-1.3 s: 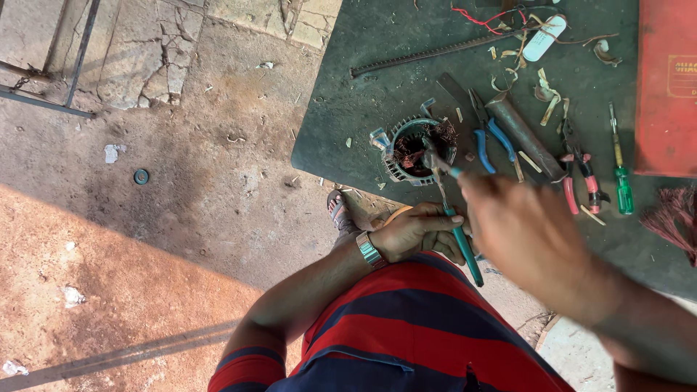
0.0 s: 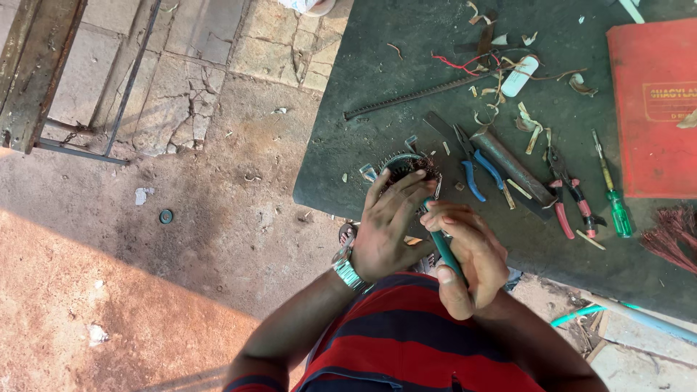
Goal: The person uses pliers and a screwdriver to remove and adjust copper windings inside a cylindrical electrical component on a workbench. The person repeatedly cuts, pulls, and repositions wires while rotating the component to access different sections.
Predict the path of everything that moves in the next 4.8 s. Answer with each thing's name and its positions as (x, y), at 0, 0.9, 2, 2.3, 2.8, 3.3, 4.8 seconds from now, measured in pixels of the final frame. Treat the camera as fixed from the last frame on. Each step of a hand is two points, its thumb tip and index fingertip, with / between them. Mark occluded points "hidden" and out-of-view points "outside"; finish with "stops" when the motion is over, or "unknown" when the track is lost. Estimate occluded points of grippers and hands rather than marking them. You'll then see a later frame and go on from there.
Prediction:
teal-handled pliers: (441, 237) (443, 216) (455, 234) (449, 229) (458, 231) (442, 242) (462, 227)
cylindrical motor housing with copper windings: (405, 180) (408, 175) (415, 188) (415, 190) (412, 191) (408, 195) (417, 192)
left hand: (432, 241)/(427, 188) (436, 227)/(441, 196) (427, 146)/(417, 152) (427, 148)/(421, 150) (425, 149)/(422, 147) (420, 151)/(416, 151) (428, 149)/(424, 149)
right hand: (447, 262)/(451, 214) (463, 247)/(465, 253) (467, 284)/(462, 268) (454, 263)/(452, 251) (474, 279)/(477, 246) (466, 298)/(455, 258) (467, 266)/(500, 253)

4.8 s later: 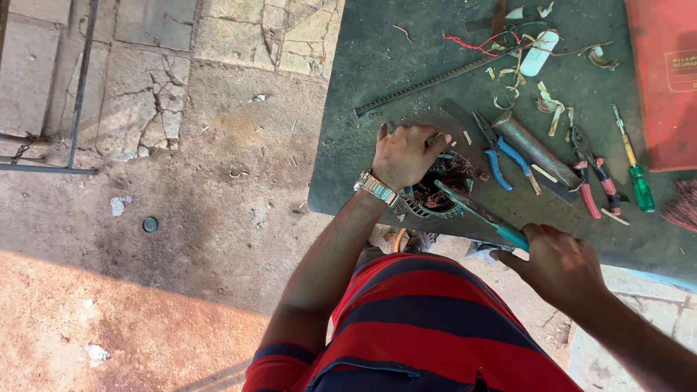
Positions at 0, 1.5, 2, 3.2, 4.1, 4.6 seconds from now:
teal-handled pliers: (486, 217) (491, 215) (496, 211) (472, 237) (484, 197) (491, 227)
left hand: (447, 139)/(439, 138) (445, 133)/(435, 133) (443, 132)/(432, 132) (440, 139)/(435, 141) (440, 127)/(428, 133) (446, 135)/(439, 133)
right hand: (497, 256)/(527, 240) (496, 243)/(490, 244) (538, 257)/(544, 213) (501, 276)/(491, 257) (532, 233)/(524, 185) (512, 265)/(514, 261)

